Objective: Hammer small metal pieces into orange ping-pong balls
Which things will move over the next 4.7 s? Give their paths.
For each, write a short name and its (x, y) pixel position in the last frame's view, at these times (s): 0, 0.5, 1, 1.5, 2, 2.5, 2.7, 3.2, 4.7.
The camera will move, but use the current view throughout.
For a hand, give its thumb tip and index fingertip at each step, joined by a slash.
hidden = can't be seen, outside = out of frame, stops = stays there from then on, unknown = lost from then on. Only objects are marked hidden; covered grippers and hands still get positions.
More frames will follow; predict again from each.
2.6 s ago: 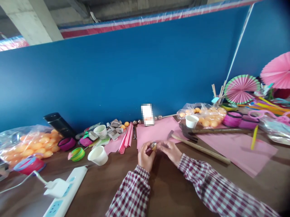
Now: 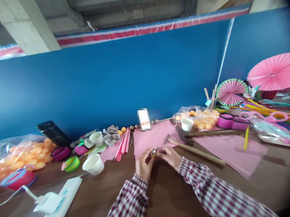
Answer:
orange ping-pong ball studded with metal tacks: (153, 153) (154, 154) (153, 155) (153, 153) (153, 155) (153, 154) (153, 152) (145, 152) (148, 150)
small hammer with light wooden handle: (195, 151) (195, 151) (195, 151) (195, 151) (195, 151) (195, 151) (195, 151) (195, 153) (184, 153)
left hand: (153, 157)/(153, 149) (154, 158)/(154, 150) (154, 158)/(154, 150) (151, 154)/(151, 149) (150, 153)/(150, 150) (148, 153)/(151, 149) (150, 153)/(150, 146) (150, 153)/(144, 146) (151, 153)/(146, 145)
right hand: (157, 155)/(157, 157) (157, 156)/(157, 157) (157, 157)/(153, 152) (155, 154)/(153, 149) (153, 159)/(152, 149) (154, 156)/(152, 148) (156, 154)/(153, 146) (183, 145)/(177, 144) (168, 148)/(165, 140)

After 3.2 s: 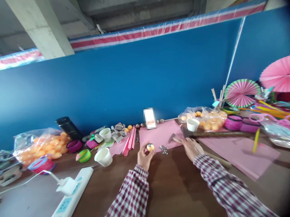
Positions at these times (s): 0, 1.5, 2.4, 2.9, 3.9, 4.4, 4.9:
small hammer with light wooden handle: (200, 152) (188, 149) (189, 151) (188, 151) (188, 151) stops
left hand: (155, 150)/(150, 142) (156, 150)/(152, 142) (155, 148)/(151, 143) (154, 147)/(152, 144) (151, 146)/(153, 147) stops
right hand: (187, 144)/(182, 142) (173, 145)/(170, 137) (173, 145)/(170, 139) stops

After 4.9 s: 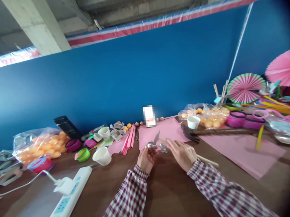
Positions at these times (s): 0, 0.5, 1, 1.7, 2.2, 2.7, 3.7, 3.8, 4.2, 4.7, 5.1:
orange ping-pong ball studded with metal tacks: (150, 146) (150, 147) (151, 147) (150, 146) (146, 146) (147, 151) (150, 154) stops
small hammer with light wooden handle: (186, 152) (185, 153) (184, 152) (198, 146) (196, 149) (197, 150) stops
left hand: (148, 145)/(152, 145) (147, 145)/(153, 147) (147, 145)/(154, 149) (151, 146)/(150, 141) (150, 146)/(147, 143) (152, 151)/(148, 148) (154, 155)/(151, 151) stops
right hand: (170, 145)/(168, 138) (169, 146)/(167, 139) (168, 147)/(166, 139) (182, 140)/(174, 133) (182, 141)/(177, 139) (180, 142)/(173, 137) (182, 144)/(178, 141) (182, 144)/(178, 141) (182, 144)/(177, 139) (182, 144)/(177, 140) (185, 141)/(181, 139)

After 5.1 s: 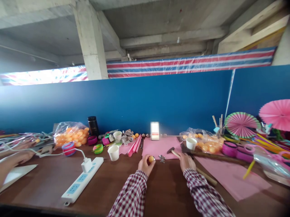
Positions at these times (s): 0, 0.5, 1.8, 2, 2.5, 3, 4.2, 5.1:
right hand: (181, 157)/(178, 155) (182, 157)/(180, 154) (172, 157)/(169, 153) (168, 155)/(165, 151) (166, 161)/(166, 161) stops

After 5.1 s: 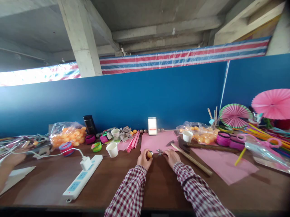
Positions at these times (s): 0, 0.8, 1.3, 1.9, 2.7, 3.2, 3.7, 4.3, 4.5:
left hand: (151, 159)/(150, 151) (150, 149)/(148, 146) (148, 148)/(150, 149) (151, 151)/(149, 146) stops
right hand: (165, 155)/(163, 155) (158, 146)/(157, 149) (157, 151)/(157, 153) (159, 149)/(157, 151) (157, 151)/(155, 152) stops

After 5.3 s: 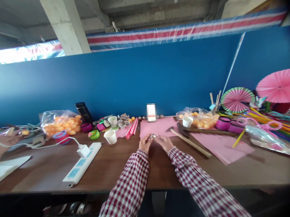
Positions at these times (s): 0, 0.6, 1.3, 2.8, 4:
right hand: (155, 139)/(155, 140) (155, 139)/(155, 135) (156, 139)/(155, 136) (155, 139)/(154, 134) (180, 135)/(176, 133)

